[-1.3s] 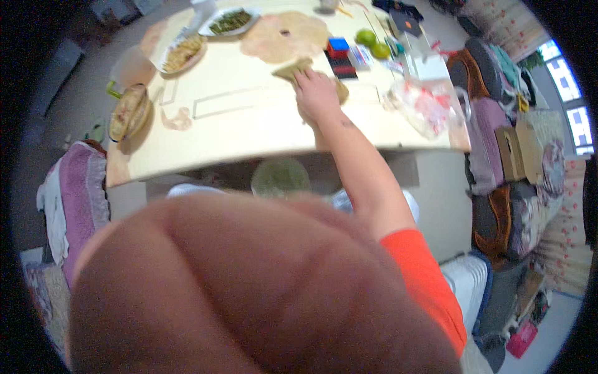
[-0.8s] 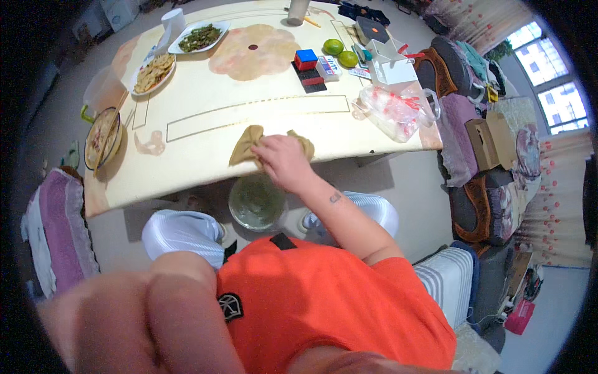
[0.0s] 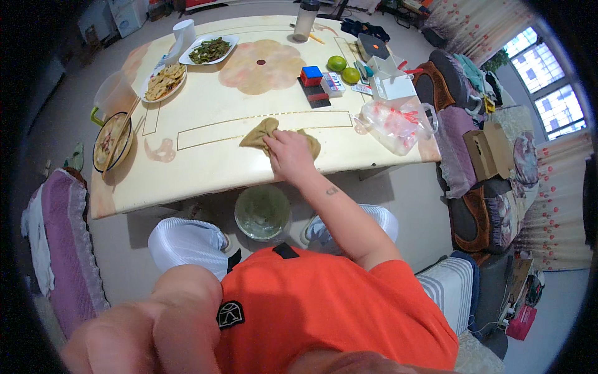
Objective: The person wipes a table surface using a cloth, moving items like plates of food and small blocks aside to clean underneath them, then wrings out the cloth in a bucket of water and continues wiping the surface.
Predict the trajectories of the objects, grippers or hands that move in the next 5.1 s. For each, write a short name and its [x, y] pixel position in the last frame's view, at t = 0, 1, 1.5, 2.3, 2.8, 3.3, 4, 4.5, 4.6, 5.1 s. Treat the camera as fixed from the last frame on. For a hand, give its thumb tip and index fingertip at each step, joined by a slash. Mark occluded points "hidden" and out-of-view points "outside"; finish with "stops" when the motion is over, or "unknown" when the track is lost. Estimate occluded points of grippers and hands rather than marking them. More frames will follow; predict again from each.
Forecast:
olive-brown cloth: [276, 137] [303, 135] [269, 118] [267, 115] [275, 132] [263, 104] [278, 145] [278, 127] [282, 134] [292, 130]
right hand: [272, 148]/[268, 139] [298, 148]/[293, 137] [263, 130]/[262, 124] [260, 126]/[258, 118] [268, 147]/[266, 133] [255, 114]/[253, 106] [273, 159]/[267, 147] [269, 144]/[266, 131] [274, 149]/[270, 136] [302, 114]/[306, 116]

